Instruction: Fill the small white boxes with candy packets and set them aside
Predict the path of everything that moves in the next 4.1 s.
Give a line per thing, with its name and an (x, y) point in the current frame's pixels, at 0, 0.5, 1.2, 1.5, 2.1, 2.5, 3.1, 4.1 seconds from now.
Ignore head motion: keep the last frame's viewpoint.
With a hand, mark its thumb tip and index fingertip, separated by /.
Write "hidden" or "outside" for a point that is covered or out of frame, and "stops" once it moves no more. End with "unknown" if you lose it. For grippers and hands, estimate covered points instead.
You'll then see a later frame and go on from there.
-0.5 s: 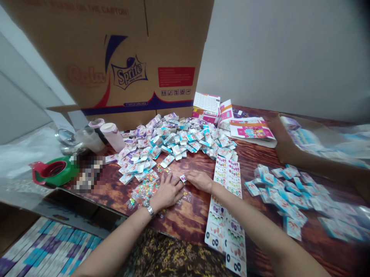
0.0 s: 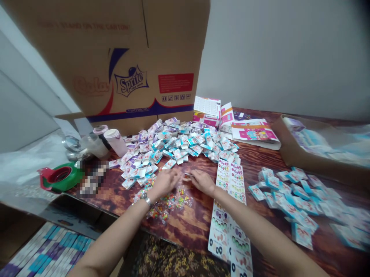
small white and blue box: (169, 165) (174, 161) (185, 181) (185, 184) (183, 183) (184, 187) (190, 194) (196, 195)
colorful sticker strip: (187, 176) (195, 179) (199, 184) (201, 186) (198, 187) (202, 186) (202, 191) hidden
clear packet of colorful candy: hidden (189, 181) (192, 186) (195, 189) (194, 189) (193, 192) (198, 194) hidden
left hand: (177, 173)/(176, 171) (178, 165)/(177, 160) (187, 181)/(184, 182) (192, 186)/(186, 185) (192, 184)/(185, 183) (187, 182)/(186, 187) (191, 181)/(191, 187) (192, 200)/(199, 185)
right hand: (191, 178)/(188, 177) (193, 181)/(191, 182) (199, 186)/(197, 187) (200, 187)/(198, 189) (196, 189)/(194, 185) (201, 188)/(200, 189) (196, 195)/(198, 192) (198, 191)/(197, 190)

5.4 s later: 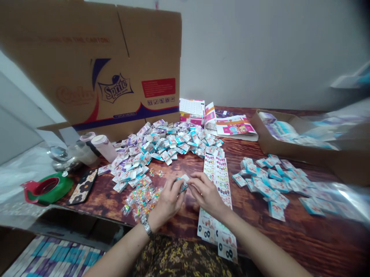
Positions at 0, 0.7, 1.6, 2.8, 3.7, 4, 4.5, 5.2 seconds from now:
small white and blue box: (183, 184) (183, 186) (186, 188) (257, 179) hidden hidden hidden hidden
colorful sticker strip: (208, 184) (208, 184) (208, 184) (208, 184) (215, 187) (203, 206) (194, 192) (187, 203)
left hand: (182, 191)/(185, 179) (182, 194)/(185, 179) (183, 196)/(186, 180) (189, 200)/(192, 188) (200, 187)/(214, 197) (194, 190)/(201, 194) (196, 204)/(200, 196) (191, 205)/(192, 202)
right hand: (192, 186)/(187, 183) (185, 183)/(185, 179) (191, 189)/(190, 180) (249, 181)/(249, 169) (226, 205)/(214, 199) (214, 211)/(201, 208) (201, 207)/(191, 198) (191, 205)/(190, 201)

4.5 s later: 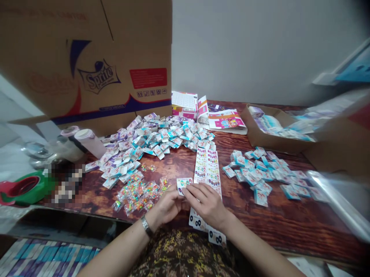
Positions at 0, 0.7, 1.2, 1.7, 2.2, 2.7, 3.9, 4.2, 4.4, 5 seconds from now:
small white and blue box: hidden hidden hidden hidden hidden (159, 148) (168, 170) stops
colorful sticker strip: (184, 185) (178, 196) (168, 177) (161, 174) (160, 173) (174, 159) (176, 165) (177, 166) stops
clear packet of colorful candy: hidden (164, 185) (169, 186) (170, 179) (172, 171) (174, 163) (175, 170) stops
left hand: (188, 196)/(191, 189) (183, 198)/(184, 194) (171, 189)/(169, 181) (171, 189)/(167, 179) (157, 156)/(163, 152) (161, 156)/(165, 146) (160, 177)/(174, 170) (160, 177)/(175, 168) (161, 177)/(174, 166) (163, 177)/(171, 164)
right hand: (192, 199)/(182, 191) (183, 197)/(182, 193) (173, 178)/(173, 179) (168, 177)/(166, 176) (167, 176)/(165, 177) (177, 162)/(174, 163) (178, 169)/(175, 166) (178, 166)/(175, 165) (176, 168)/(173, 163) (178, 170)/(176, 165)

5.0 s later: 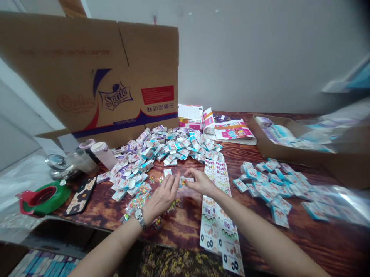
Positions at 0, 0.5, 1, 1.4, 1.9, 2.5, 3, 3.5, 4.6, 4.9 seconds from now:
small white and blue box: (179, 182) (181, 186) (182, 187) (182, 189) (180, 186) (182, 186) (181, 185) (184, 188) stops
left hand: (172, 190)/(180, 177) (177, 191)/(183, 178) (179, 192)/(183, 180) (177, 193)/(183, 181) (180, 194)/(186, 183) (180, 192)/(184, 181) (179, 192)/(180, 175) (182, 192)/(183, 177) (186, 196)/(182, 176) (184, 195)/(181, 176)
right hand: (187, 183)/(184, 177) (183, 185)/(184, 180) (183, 185)/(183, 182) (185, 187)/(182, 184) (185, 184)/(183, 179) (186, 184)/(183, 176) (185, 184)/(180, 181) (185, 186)/(184, 183) stops

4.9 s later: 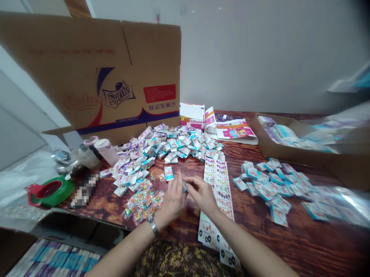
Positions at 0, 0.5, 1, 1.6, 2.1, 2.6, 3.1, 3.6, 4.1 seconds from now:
left hand: (183, 191)/(181, 173) (182, 190)/(181, 171) (185, 191)/(182, 172) (185, 190)/(183, 172) (183, 191)/(183, 175) (185, 194)/(184, 176) (186, 197)/(186, 179) stops
right hand: (187, 184)/(182, 181) (187, 190)/(183, 178) (189, 190)/(186, 179) (190, 187)/(189, 180) (189, 192)/(186, 182) (189, 188)/(185, 183) (188, 190)/(185, 186) (190, 186)/(183, 179) (190, 187)/(189, 184)

